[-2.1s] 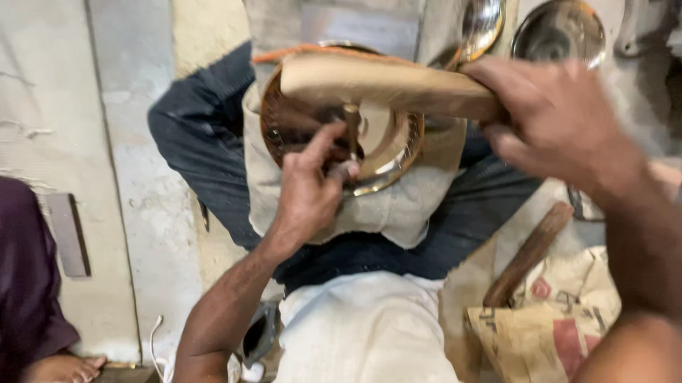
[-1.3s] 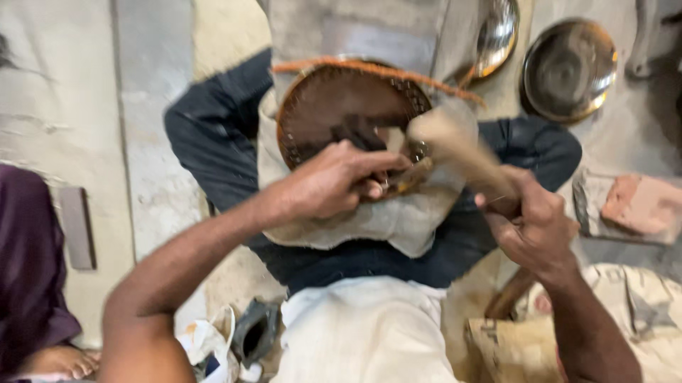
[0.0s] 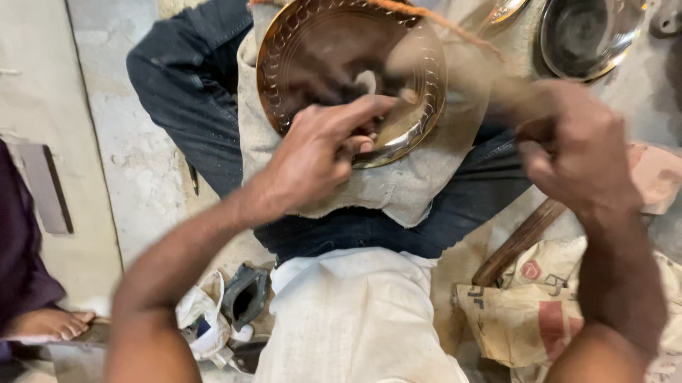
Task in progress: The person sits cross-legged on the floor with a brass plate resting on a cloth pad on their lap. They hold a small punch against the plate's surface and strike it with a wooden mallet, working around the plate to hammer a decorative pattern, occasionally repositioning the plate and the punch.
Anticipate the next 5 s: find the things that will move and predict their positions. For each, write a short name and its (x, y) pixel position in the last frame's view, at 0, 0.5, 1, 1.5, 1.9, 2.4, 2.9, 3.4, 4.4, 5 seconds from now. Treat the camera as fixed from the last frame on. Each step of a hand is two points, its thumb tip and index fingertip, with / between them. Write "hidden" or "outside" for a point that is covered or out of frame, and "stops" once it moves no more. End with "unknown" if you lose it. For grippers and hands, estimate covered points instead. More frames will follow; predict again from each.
wooden mallet stick: (480, 85) (424, 53) (577, 102) (611, 186) (600, 95) (558, 92) (520, 89) (511, 153) (420, 36) (497, 67)
small metal punch: (392, 113) (352, 107) (406, 129) (426, 167) (408, 132) (346, 107) (389, 119) (432, 159) (348, 104) (390, 108)
left hand: (359, 139)/(395, 103) (363, 136)/(359, 104) (361, 151)/(402, 119) (387, 160)/(415, 154) (371, 150)/(414, 126) (364, 140)/(350, 106) (373, 145)/(389, 107) (391, 163)/(425, 151) (367, 138)/(353, 107) (377, 139)/(389, 105)
right hand: (528, 134)/(530, 93) (512, 85)/(493, 35) (501, 169)/(534, 145) (525, 169)/(561, 157) (519, 134)/(539, 117) (517, 87)/(513, 71) (541, 134)/(539, 99) (507, 184)/(535, 176) (538, 79)/(540, 49) (551, 121)/(573, 77)

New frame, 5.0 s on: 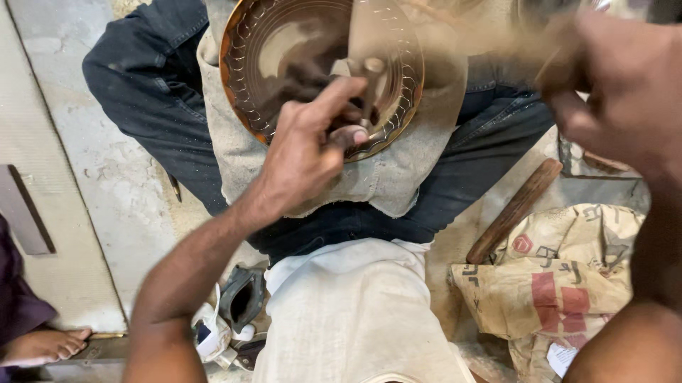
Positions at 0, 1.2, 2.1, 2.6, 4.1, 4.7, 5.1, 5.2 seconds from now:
wooden mallet stick: (480, 37) (537, 83) (461, 24) (535, 126) hidden (555, 109) (572, 167) (651, 108)
small metal punch: (370, 90) (411, 107) (351, 85) (425, 111) (356, 72) (441, 104) (447, 131) (447, 113)
left hand: (359, 125)/(368, 88) (374, 130)/(404, 100) (356, 111)/(364, 71) (392, 126)/(438, 101) (377, 110)/(366, 73) (405, 118)/(454, 102) (410, 132)/(449, 116) (409, 122)/(440, 103)
right hand: (539, 90)/(559, 41) (529, 113)/(542, 108) (558, 54)/(568, 38) (523, 144)/(554, 134) (543, 47)/(546, 24) (542, 143)/(575, 134) (581, 109)/(623, 102) (571, 99)/(595, 91)

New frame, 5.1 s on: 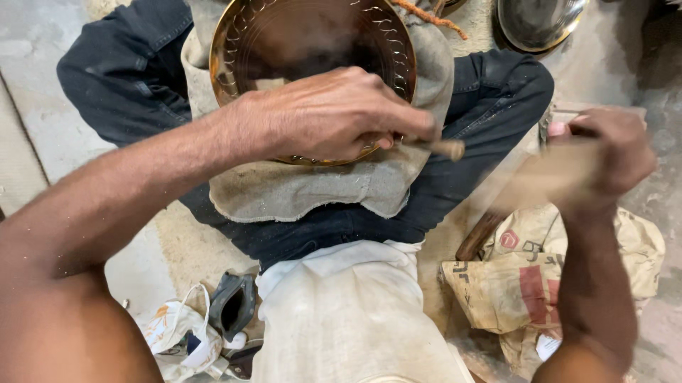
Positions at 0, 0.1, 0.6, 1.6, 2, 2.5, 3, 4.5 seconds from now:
wooden mallet stick: (549, 176) (618, 121) (449, 29) (526, 48) (561, 56) (428, 192) hidden hidden
small metal punch: (432, 145) (431, 127) (343, 87) (358, 77) (408, 103) (109, 81) (148, 99) outside
shiny brass plate: (312, 69) (312, 69) (312, 69) (312, 69) (312, 69) (312, 69) (514, 76) hidden
left hand: (396, 146)/(434, 130) (395, 135)/(425, 117) (363, 118)/(357, 75) (370, 116)/(364, 77) (391, 132)/(410, 95) (177, 102)/(117, 73) (195, 108)/(146, 88) outside
right hand: (555, 120)/(592, 114) (545, 110)/(567, 103) (521, 61)/(531, 38) (526, 66)/(534, 41) (550, 103)/(559, 72) (437, 133)/(453, 110) (600, 54)/(602, 41) unknown

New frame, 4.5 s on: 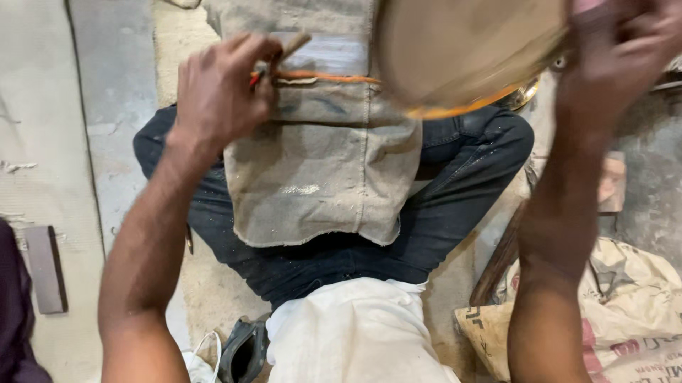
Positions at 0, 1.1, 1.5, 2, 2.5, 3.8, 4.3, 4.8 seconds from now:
wooden mallet stick: hidden hidden hidden hidden (430, 166) (408, 149) (399, 158) (396, 157)
small metal punch: (282, 55) (265, 93) (329, 146) (324, 144) (319, 141) (317, 133) stops
left hand: (266, 74)/(274, 51) (277, 133)/(277, 102) (332, 177)/(339, 127) (358, 326)/(448, 279) (313, 177)/(339, 122) (313, 164)/(315, 124) stops

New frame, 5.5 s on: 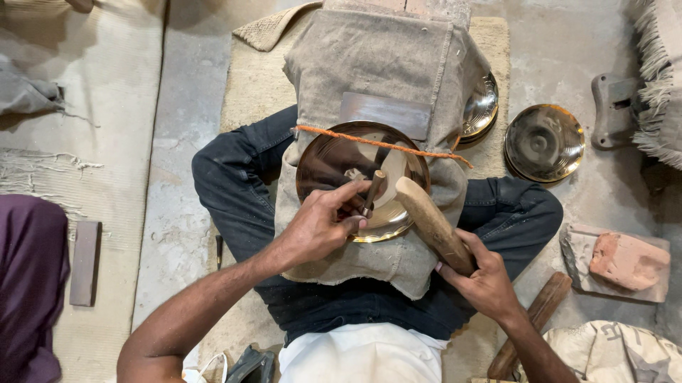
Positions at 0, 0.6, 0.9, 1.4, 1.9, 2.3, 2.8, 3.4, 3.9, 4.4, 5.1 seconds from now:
wooden mallet stick: (436, 227) (507, 201) (516, 192) (454, 220) (497, 187) (466, 201) (478, 139) (470, 232) (462, 207) (477, 133) (452, 138)
small metal punch: (373, 193) (369, 189) (378, 198) (383, 210) (389, 207) (355, 196) (354, 196) (404, 230) (388, 218) (344, 198) (386, 198)
left hand: (364, 221)/(371, 184) (361, 219)/(366, 182) (370, 225)/(380, 188) (367, 223)/(395, 197) (364, 227)/(388, 196) (360, 223)/(365, 195) (358, 223)/(353, 186) (363, 236)/(404, 214) (365, 228)/(402, 204) (359, 221)/(343, 190) (376, 224)/(384, 188)
right hand: (439, 268)/(446, 234) (467, 268)/(478, 242) (481, 250)/(489, 232) (480, 263)/(483, 234) (487, 259)/(485, 221) (485, 253)/(484, 219) (492, 182)/(487, 151) (480, 274)/(489, 241) (500, 237)/(501, 206) (483, 173)/(480, 136) (485, 210)/(481, 180)

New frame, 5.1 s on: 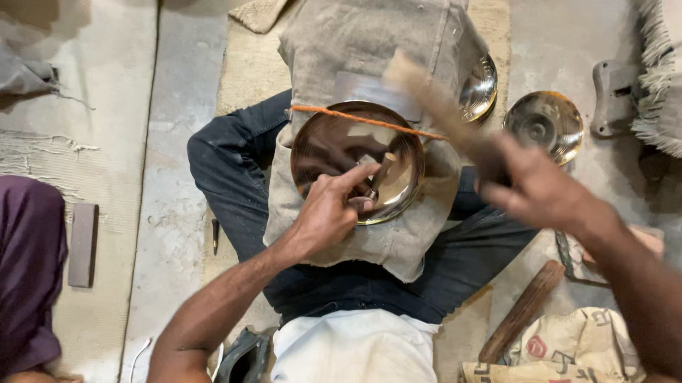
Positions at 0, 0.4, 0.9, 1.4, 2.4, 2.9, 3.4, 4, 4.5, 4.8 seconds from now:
wooden mallet stick: (448, 117) (418, 170) (415, 168) (503, 214) (501, 199) (500, 191) (459, 235) (448, 190) (415, 168) (398, 155)
small metal punch: (379, 177) (386, 196) (355, 164) (391, 211) (333, 185) (376, 186) (400, 210) (381, 189) (325, 182) (344, 182)
left hand: (369, 203)/(378, 166) (367, 209)/(396, 179) (347, 199)/(356, 158) (358, 212)/(398, 200) (343, 198)/(327, 168) (356, 201)/(380, 175) (359, 216)/(404, 208) (351, 204)/(380, 177) (344, 201)/(321, 172) (348, 201)/(342, 169)
right hand: (479, 190)/(475, 161) (450, 208)/(460, 179) (412, 206)/(435, 197) (459, 254)/(483, 234) unknown

